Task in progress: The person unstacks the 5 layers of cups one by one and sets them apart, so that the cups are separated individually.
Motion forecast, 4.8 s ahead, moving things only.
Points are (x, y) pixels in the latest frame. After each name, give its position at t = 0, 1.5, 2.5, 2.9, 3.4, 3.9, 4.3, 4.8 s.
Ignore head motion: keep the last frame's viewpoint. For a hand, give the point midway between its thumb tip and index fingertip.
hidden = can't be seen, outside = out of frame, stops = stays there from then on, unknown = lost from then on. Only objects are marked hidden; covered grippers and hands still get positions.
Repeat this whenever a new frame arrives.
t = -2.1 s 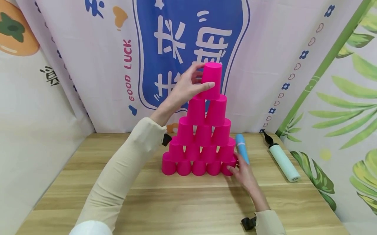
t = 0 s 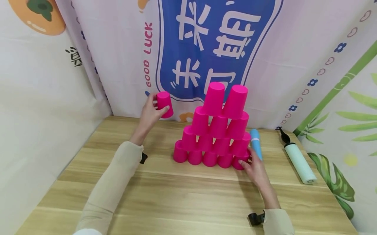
pink plastic cup: (165, 104) (164, 129) stops
pink plastic cup: (214, 99) (214, 99) (214, 99) (215, 99) (207, 93) (191, 91) (179, 93) (167, 101)
left hand: (159, 101) (158, 125) (209, 91) (210, 92) (201, 88) (184, 84) (172, 86) (160, 95)

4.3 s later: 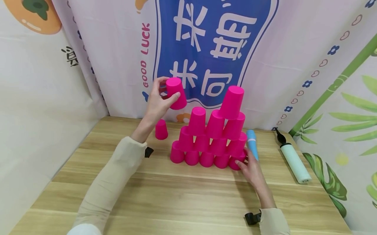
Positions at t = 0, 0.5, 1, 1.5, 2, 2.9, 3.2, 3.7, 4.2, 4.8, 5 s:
pink plastic cup: (176, 93) (164, 101) (154, 109) (149, 115) (146, 118) (150, 127) (150, 127) (154, 129) stops
left hand: (169, 87) (157, 95) (147, 103) (142, 110) (140, 113) (142, 122) (142, 123) (140, 109) (203, 87) (226, 93) (227, 95)

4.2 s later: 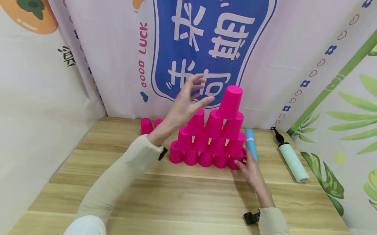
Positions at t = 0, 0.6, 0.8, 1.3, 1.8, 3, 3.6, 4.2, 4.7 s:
pink plastic cup: (231, 102) (229, 102) (230, 102) (229, 101) (218, 95) (180, 91) (166, 98) (153, 117) (149, 129)
left hand: (201, 87) (224, 93) (225, 95) (225, 96) (214, 91) (175, 87) (160, 94) (148, 113) (144, 125)

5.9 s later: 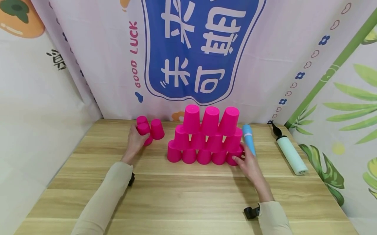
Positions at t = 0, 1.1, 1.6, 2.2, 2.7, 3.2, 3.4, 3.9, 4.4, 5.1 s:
pink plastic cup: (191, 119) (191, 119) (191, 119) (191, 118) (175, 110) (156, 109) (148, 111) (130, 114) (124, 121) (130, 129)
left hand: (138, 129) (165, 109) (186, 111) (184, 112) (167, 104) (148, 103) (140, 105) (123, 107) (116, 115) (123, 124)

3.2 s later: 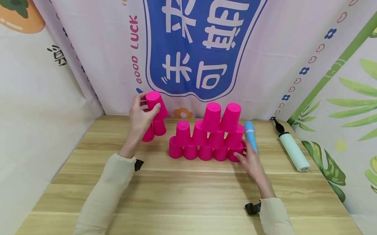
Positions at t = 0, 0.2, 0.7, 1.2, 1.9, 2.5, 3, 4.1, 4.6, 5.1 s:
pink plastic cup: (157, 106) (149, 107) (132, 110) (126, 117) (132, 125) (134, 127) (134, 127) (137, 126) stops
pink plastic cup: (212, 117) (212, 117) (212, 117) (212, 117) (212, 117) (212, 117) (212, 117) (211, 116) (211, 116) (201, 110)
left hand: (149, 99) (141, 101) (124, 104) (117, 112) (125, 120) (128, 122) (126, 122) (207, 106) (209, 110) (197, 104)

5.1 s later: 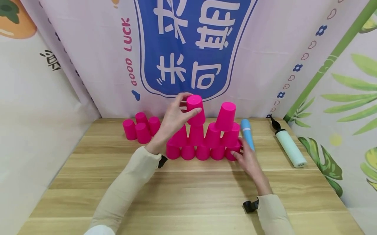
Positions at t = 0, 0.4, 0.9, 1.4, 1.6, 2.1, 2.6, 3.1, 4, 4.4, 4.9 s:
pink plastic cup: (196, 110) (185, 108) (166, 105) (147, 112) (141, 119) (126, 131) (128, 138) stops
left hand: (191, 104) (179, 101) (160, 97) (141, 104) (135, 111) (120, 124) (121, 131) (123, 131) (127, 122) (189, 103) (221, 107)

